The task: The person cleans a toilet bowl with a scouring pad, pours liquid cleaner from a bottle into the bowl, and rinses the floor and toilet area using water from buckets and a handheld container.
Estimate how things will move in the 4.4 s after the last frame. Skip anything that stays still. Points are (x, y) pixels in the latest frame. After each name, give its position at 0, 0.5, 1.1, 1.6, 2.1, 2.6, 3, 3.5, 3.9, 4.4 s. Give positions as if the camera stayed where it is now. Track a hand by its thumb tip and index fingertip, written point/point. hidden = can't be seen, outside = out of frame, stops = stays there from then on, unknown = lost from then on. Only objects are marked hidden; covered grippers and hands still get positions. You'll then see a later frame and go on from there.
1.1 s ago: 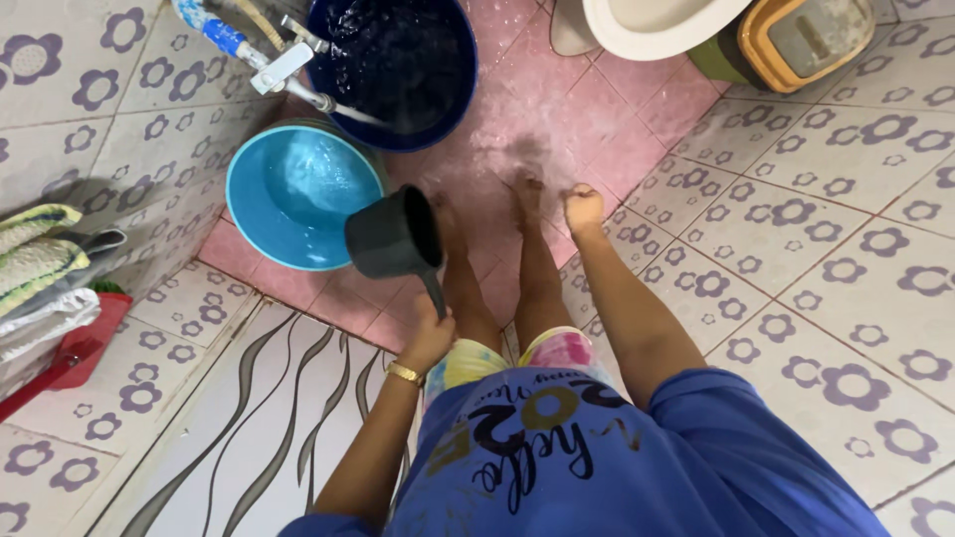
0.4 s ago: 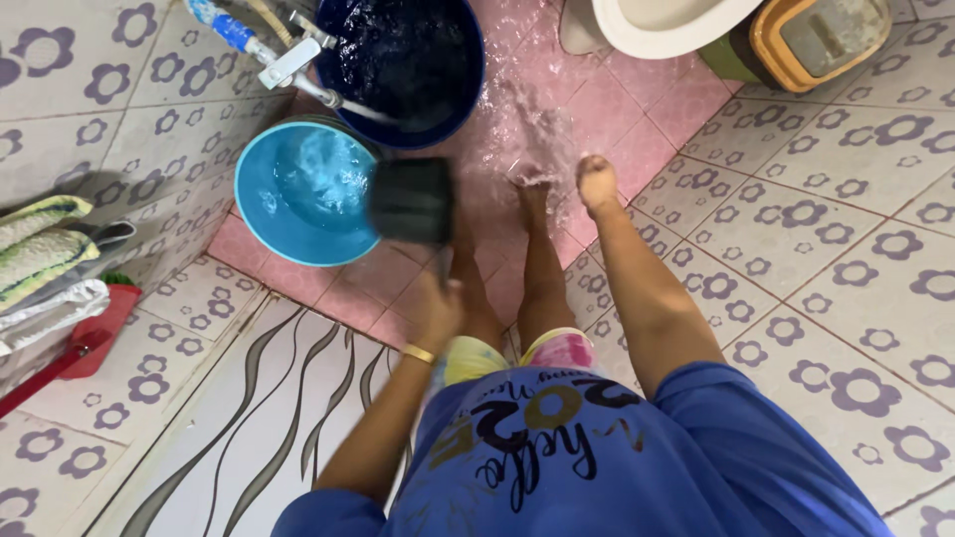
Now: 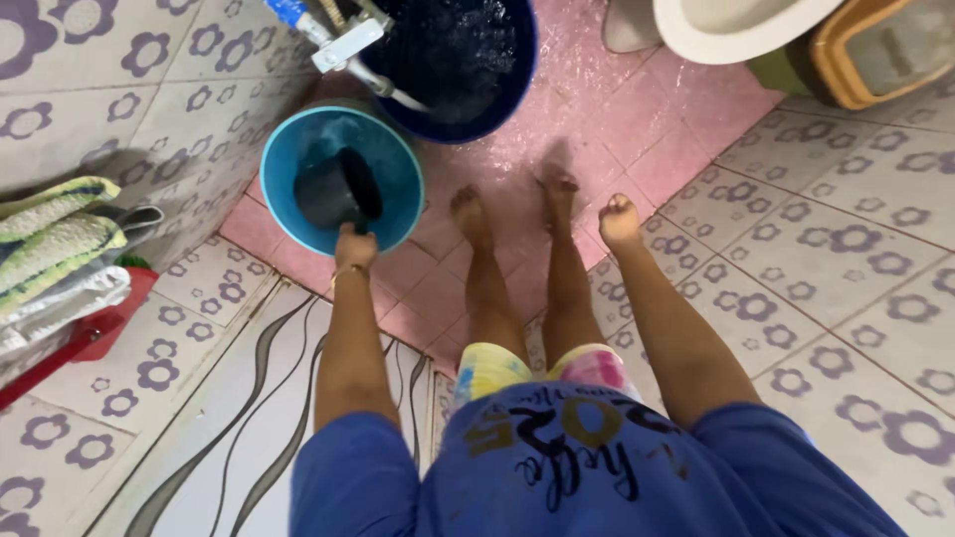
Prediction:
black plastic water dipper: (337, 191) (379, 183) (518, 250) (374, 207) (362, 187) (362, 187) (362, 187) (362, 187) (362, 187) hidden
left hand: (367, 232)/(357, 224) (388, 219)/(388, 222) (480, 343)/(494, 306) (414, 305)/(406, 293) (405, 287)/(395, 283) (434, 313)/(424, 323) (426, 368)/(379, 360) (394, 511)/(365, 434) outside/(199, 527) outside
right hand: (604, 203)/(603, 205) (531, 240)/(525, 231) (543, 208)/(535, 204) (625, 217)/(625, 220) (588, 220)/(585, 218) (583, 222)/(575, 210) (556, 235)/(542, 222) (494, 348)/(484, 317) (413, 464)/(383, 427) outside

